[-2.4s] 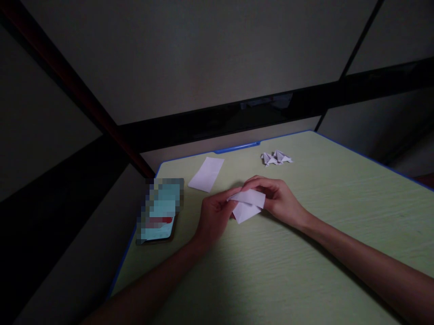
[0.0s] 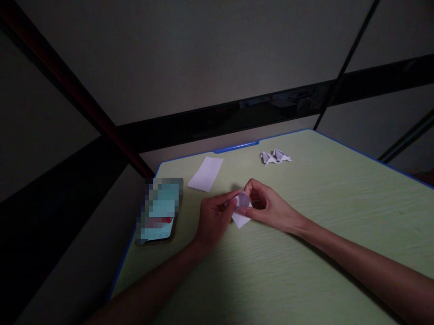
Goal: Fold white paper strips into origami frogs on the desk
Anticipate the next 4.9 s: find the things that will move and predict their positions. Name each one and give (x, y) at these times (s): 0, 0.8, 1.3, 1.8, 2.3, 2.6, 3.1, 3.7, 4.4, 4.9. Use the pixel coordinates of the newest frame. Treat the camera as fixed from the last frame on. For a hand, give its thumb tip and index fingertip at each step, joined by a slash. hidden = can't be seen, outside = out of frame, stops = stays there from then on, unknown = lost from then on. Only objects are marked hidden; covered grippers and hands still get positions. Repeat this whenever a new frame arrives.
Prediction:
partly folded white origami paper: (241, 209) (239, 205) (243, 212) (248, 213) (240, 208) (236, 206) (243, 198) (245, 203) (246, 204) (248, 208)
left hand: (236, 200)/(240, 190) (233, 195)/(235, 187) (238, 201)/(243, 190) (239, 203)/(245, 191) (236, 202)/(241, 188) (231, 201)/(236, 186) (233, 194)/(232, 182) (237, 195)/(238, 200) (239, 198)/(238, 196) (242, 201)/(241, 200)
right hand: (239, 211)/(247, 199) (248, 197)/(243, 197) (243, 204)/(242, 201) (243, 201)/(244, 200) (247, 196)/(239, 194) (240, 209)/(235, 194) (246, 198)/(246, 188) (249, 199)/(245, 196) (246, 192)/(243, 192) (241, 200)/(249, 205)

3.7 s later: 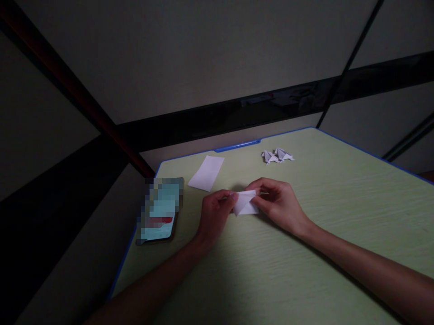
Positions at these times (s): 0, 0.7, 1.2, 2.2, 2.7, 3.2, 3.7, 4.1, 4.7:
partly folded white origami paper: (246, 202) (248, 204) (250, 208) (239, 211) (237, 209) (237, 199) (233, 196) (237, 200) (243, 204)
left hand: (238, 194)/(239, 200) (241, 197)/(239, 195) (243, 200)/(242, 200) (239, 195)/(230, 213) (234, 192)/(225, 210) (240, 194)/(237, 206) (233, 190)/(236, 199) (239, 195)/(240, 207) (244, 201)/(244, 211)
right hand: (250, 198)/(246, 196) (248, 191)/(245, 191) (242, 199)/(251, 205) (238, 202)/(249, 214) (235, 207)/(245, 210) (238, 211)/(244, 204) (246, 199)/(241, 189) (247, 201)/(243, 200) (246, 197)/(247, 197)

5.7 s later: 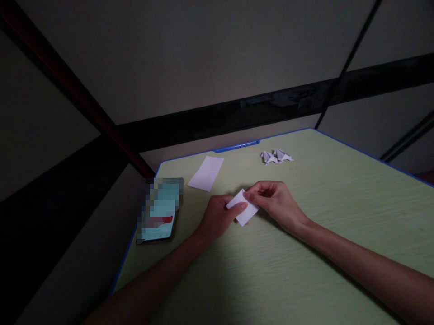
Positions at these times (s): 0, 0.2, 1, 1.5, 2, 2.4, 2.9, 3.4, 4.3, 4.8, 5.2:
partly folded white origami paper: (242, 207) (242, 207) (241, 210) (243, 213) (244, 217) (240, 213) (234, 203) (248, 194) (242, 200) (235, 193) (237, 194)
left hand: (249, 205)/(246, 215) (248, 205)/(246, 215) (244, 205)/(241, 214) (246, 209)/(244, 217) (250, 210)/(244, 222) (246, 206)/(241, 216) (241, 198)/(235, 206) (239, 197)/(235, 210) (247, 201)/(246, 215) (238, 193)/(242, 197) (242, 196)/(245, 196)
right hand: (245, 197)/(248, 200) (244, 196)/(248, 200) (243, 195)/(242, 191) (243, 197)/(245, 201) (242, 200)/(247, 206) (240, 200)/(250, 212) (236, 212)/(246, 210) (245, 192)/(249, 185) (247, 194)/(253, 181) (243, 201)/(252, 185) (244, 197)/(249, 184)

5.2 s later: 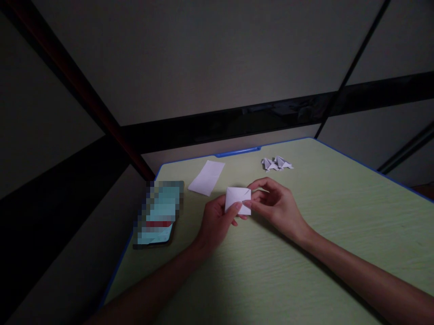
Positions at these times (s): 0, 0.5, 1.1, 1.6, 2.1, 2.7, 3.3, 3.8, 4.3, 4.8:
left hand: (243, 203)/(246, 202) (243, 204)/(246, 202) (242, 202)/(246, 204) (245, 206)/(247, 206) (241, 200)/(238, 199) (244, 203)/(242, 202) (244, 205)/(242, 206) (241, 203)/(240, 206) (243, 204)/(244, 205) (244, 203)/(245, 212)
right hand: (246, 204)/(251, 191) (245, 206)/(249, 194) (248, 207)/(243, 205) (247, 214)/(242, 217) (242, 210)/(247, 213) (246, 210)/(248, 212) (241, 210)/(244, 208) (240, 209)/(244, 212) (242, 211)/(248, 214) (242, 215)/(251, 218)

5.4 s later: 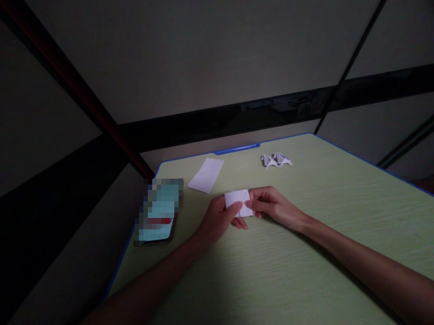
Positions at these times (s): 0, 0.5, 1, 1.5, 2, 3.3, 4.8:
left hand: (245, 203)/(248, 211) (245, 206)/(255, 213) (248, 207)/(250, 216) (243, 202)/(241, 205) (248, 209)/(245, 211) (239, 197)/(240, 203) (248, 207)/(247, 212)

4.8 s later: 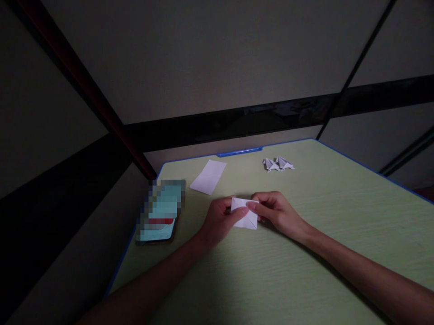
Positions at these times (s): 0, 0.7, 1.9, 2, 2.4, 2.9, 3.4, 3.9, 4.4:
partly folded white origami paper: (245, 213) (238, 205) (238, 204) (240, 204) (243, 206) (237, 205) (239, 208) stops
left hand: (250, 210)/(249, 215) (241, 200)/(245, 205) (243, 199)/(246, 206) (244, 200)/(248, 205) (247, 202)/(251, 205) (245, 202)/(247, 205) (247, 206)/(249, 208) (247, 205)/(249, 207) (248, 206)/(249, 211)
right hand: (246, 207)/(258, 217) (250, 200)/(252, 210) (247, 200)/(247, 204) (247, 198)/(249, 203) (248, 199)/(252, 203) (245, 200)/(249, 204) (246, 199)/(251, 203) (243, 201)/(250, 203) (243, 202)/(252, 212)

